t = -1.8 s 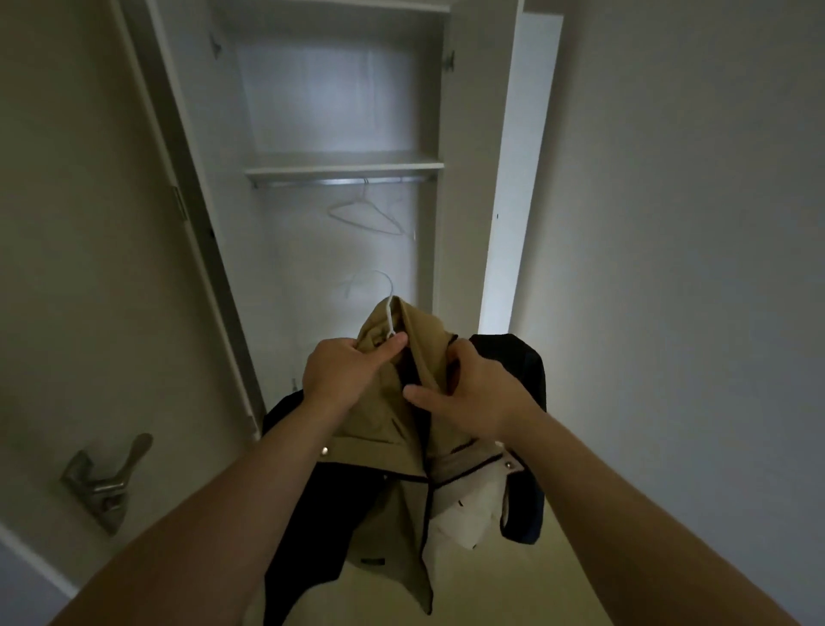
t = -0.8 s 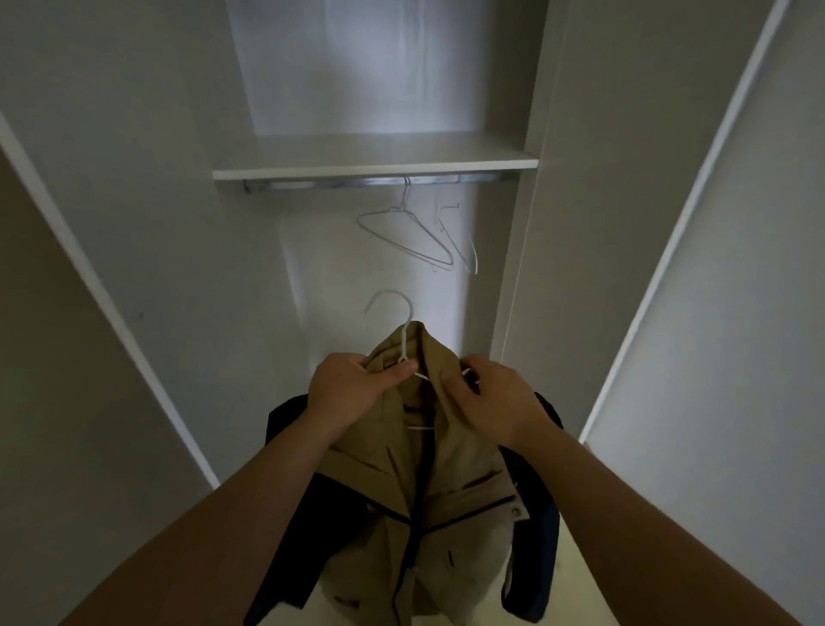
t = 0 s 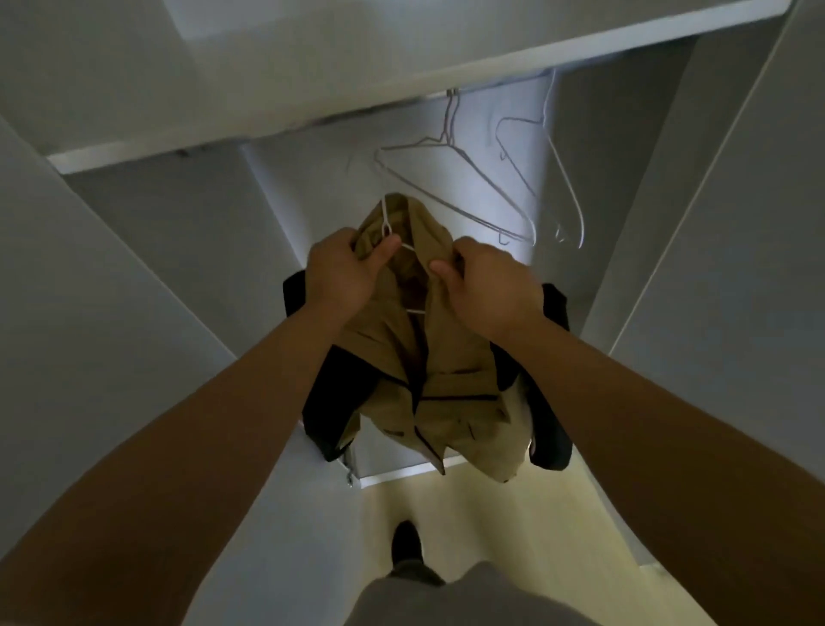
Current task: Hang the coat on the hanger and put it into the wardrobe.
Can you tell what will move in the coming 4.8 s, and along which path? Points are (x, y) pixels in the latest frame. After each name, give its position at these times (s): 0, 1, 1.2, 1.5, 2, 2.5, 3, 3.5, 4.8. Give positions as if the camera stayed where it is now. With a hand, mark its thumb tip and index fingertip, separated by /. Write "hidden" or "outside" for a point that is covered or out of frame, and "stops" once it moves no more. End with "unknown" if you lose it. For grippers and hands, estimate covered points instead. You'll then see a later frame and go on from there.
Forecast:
tan and navy jacket: (423, 348) (395, 253) (393, 252) (392, 258) (387, 264) (386, 235) (402, 245) (413, 268) (407, 279)
white wire hanger: (387, 230) (391, 142) (388, 150) (392, 160) (387, 166) (392, 164) (392, 164) hidden hidden
left hand: (394, 234)/(370, 265) (334, 209)/(329, 196) (335, 218)/(334, 203) (335, 222)/(334, 209) (356, 230)/(350, 221) (379, 238)/(361, 219) (390, 330)/(390, 327) (430, 338)/(423, 337) (413, 321)/(413, 322)
right hand: (434, 259)/(457, 271) (389, 171)/(402, 159) (389, 175)/(399, 164) (392, 183)/(402, 176) (410, 201)/(420, 189) (411, 260)/(420, 262) (427, 339)/(434, 329) (418, 365)/(445, 355) (439, 381)/(434, 379)

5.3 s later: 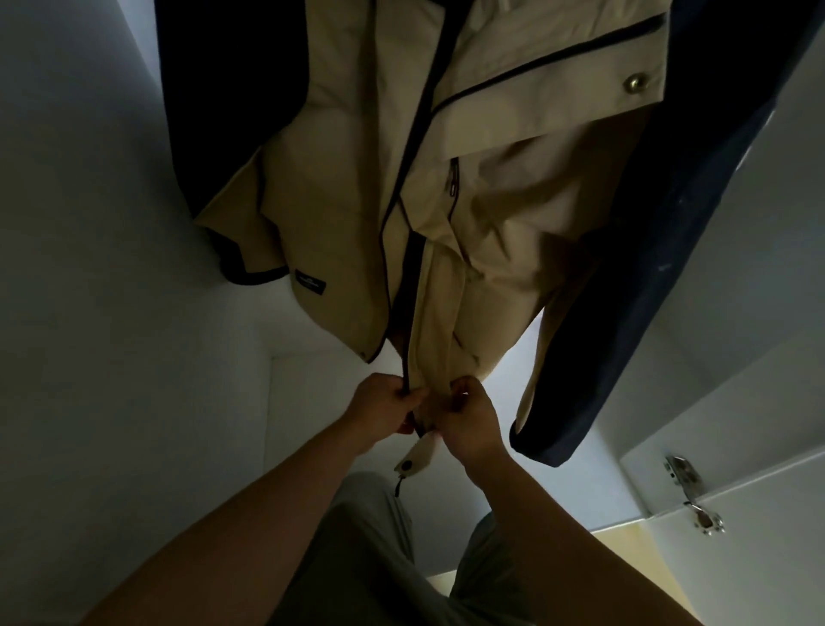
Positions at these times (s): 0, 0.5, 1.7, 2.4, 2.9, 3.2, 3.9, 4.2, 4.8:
tan and navy jacket: (438, 194) (453, 201) (436, 197) (428, 205) (459, 234) (457, 250) (441, 250) (437, 251) (421, 248)
left hand: (431, 390)/(421, 409) (419, 367)/(409, 386) (416, 376)/(419, 363) (347, 363)/(349, 364) (403, 412)/(406, 412) (425, 417)/(420, 417) (423, 426)/(416, 427) (419, 421)/(414, 426) (423, 409)/(420, 411)
right hand: (428, 405)/(441, 394) (434, 425)/(435, 426) (416, 448)/(410, 455) (420, 446)/(413, 451) (433, 441)/(428, 446) (439, 438)/(434, 445) (437, 437)/(428, 445) (436, 434)/(427, 445) (428, 433)/(420, 444)

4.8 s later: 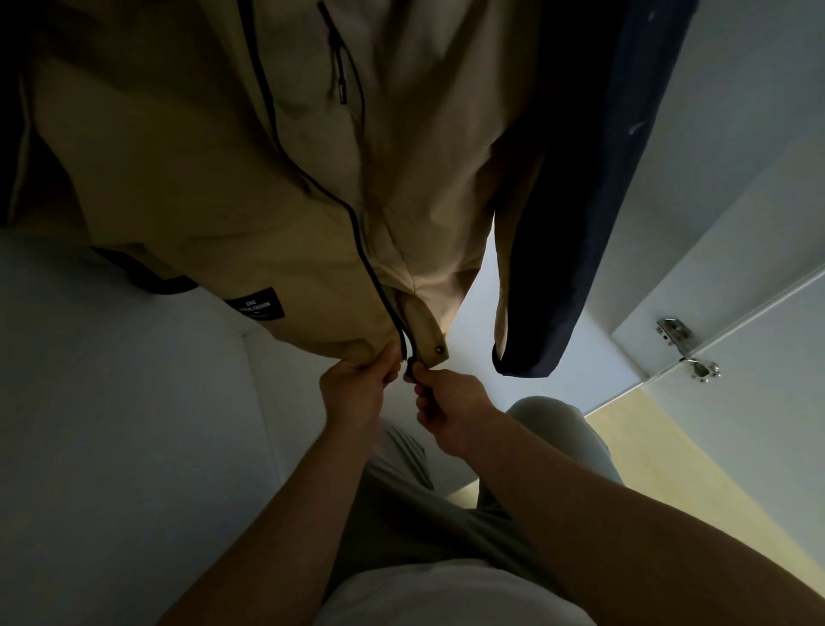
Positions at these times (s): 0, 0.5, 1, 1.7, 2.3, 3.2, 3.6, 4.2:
tan and navy jacket: (342, 168) (346, 159) (343, 155) (333, 155) (339, 153) (331, 147) (359, 147) (359, 127)
left hand: (398, 348)/(394, 351) (398, 342)/(393, 345) (399, 345)/(393, 351) (398, 339)/(395, 339) (395, 348)/(392, 353) (365, 351)/(359, 368) (359, 363)/(358, 375) (345, 368)/(342, 355)
right hand: (410, 370)/(405, 384) (405, 371)/(400, 382) (407, 367)/(401, 379) (408, 366)/(401, 380) (406, 358)/(399, 366) (378, 364)/(376, 381) (382, 356)/(388, 371) (355, 362)/(368, 363)

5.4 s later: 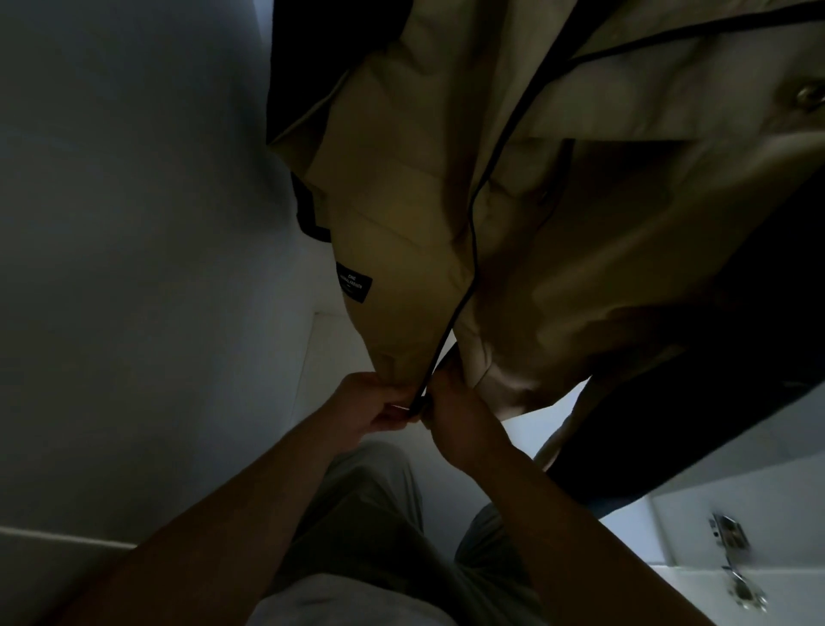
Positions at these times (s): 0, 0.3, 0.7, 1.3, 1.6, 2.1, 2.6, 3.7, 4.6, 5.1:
tan and navy jacket: (528, 207) (527, 208) (524, 212) (527, 214) (531, 213) (527, 207) (525, 218) (539, 208) (537, 173) (541, 155)
left hand: (418, 388)/(413, 392) (423, 389)/(417, 393) (422, 388)/(416, 387) (426, 386)/(420, 386) (427, 395)/(415, 402) (394, 406)/(383, 411) (406, 405)/(402, 402) (396, 388)/(388, 397) (421, 329)/(417, 341) (435, 304)/(420, 324)
right hand: (435, 400)/(433, 408) (410, 426)/(433, 405) (416, 403)/(435, 402) (416, 406)/(435, 396) (420, 410)/(430, 412) (417, 410)/(415, 411) (422, 410)/(424, 426) (432, 366)/(429, 387) (456, 321)/(456, 348) (497, 312)/(495, 324)

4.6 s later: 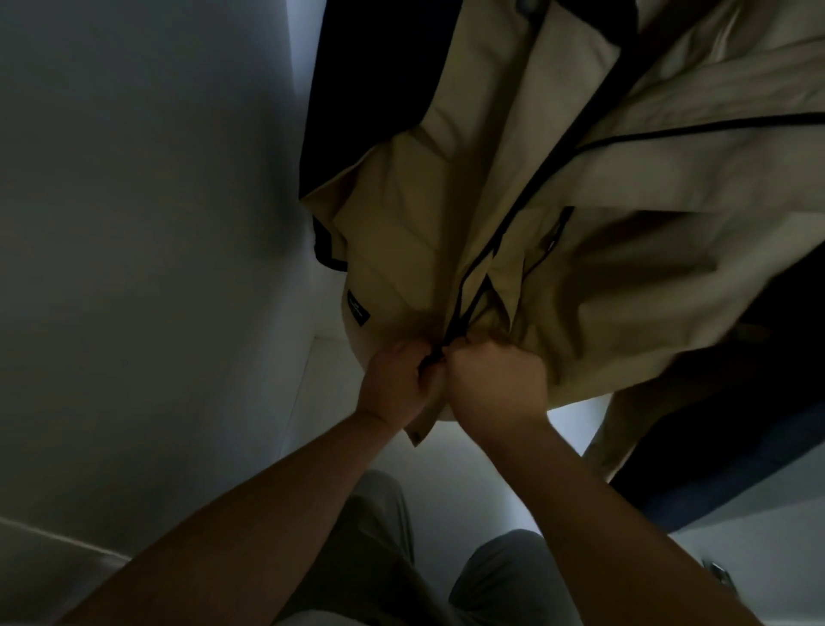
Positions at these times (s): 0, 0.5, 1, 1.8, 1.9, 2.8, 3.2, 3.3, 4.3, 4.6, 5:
tan and navy jacket: (541, 226) (546, 211) (557, 200) (554, 198) (559, 198) (563, 200) (569, 201) (569, 200) (589, 180) (592, 169) (636, 159)
left hand: (426, 361)/(422, 373) (440, 338)/(426, 356) (472, 317)/(460, 319) (475, 314)/(452, 325) (476, 318)/(457, 328) (482, 320)/(461, 334) (486, 328)/(461, 341) (489, 327)/(464, 341) (477, 304)/(459, 324) (484, 293)/(473, 307) (573, 216)/(555, 224)
right hand: (462, 356)/(462, 382) (502, 350)/(502, 361) (468, 309)/(489, 318) (517, 289)/(549, 275) (513, 274)/(546, 264) (498, 291)/(520, 306) (505, 305)/(522, 302) (490, 309)/(521, 307) (541, 250)/(559, 259) (617, 148)/(614, 174) (637, 137)/(625, 154)

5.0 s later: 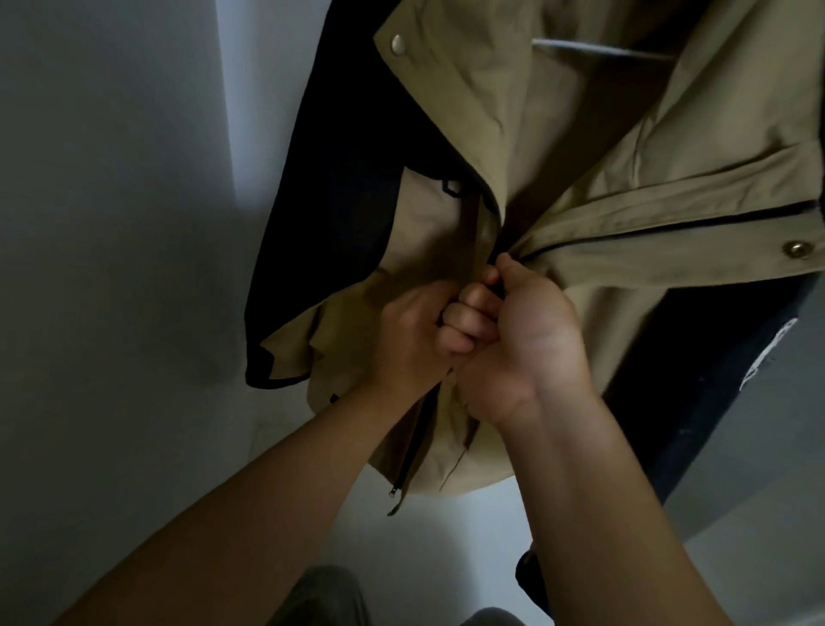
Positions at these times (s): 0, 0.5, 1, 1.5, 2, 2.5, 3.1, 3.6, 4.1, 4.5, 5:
tan and navy jacket: (503, 271) (521, 217) (526, 243) (532, 233) (529, 226) (532, 218) (546, 209) (552, 204) (543, 209) (539, 208) (534, 208)
left hand: (471, 309)/(460, 315) (456, 283)/(445, 302) (515, 177)/(505, 186) (536, 109)/(516, 125) outside (581, 4)/outside (544, 14)/outside (592, 35)/outside (587, 14)/outside outside outside
right hand: (498, 259)/(486, 277) (595, 72)/(603, 99) outside outside/(638, 54) outside (598, 62)/(587, 18) outside (624, 5)/outside (606, 10)/outside (610, 5)/outside outside

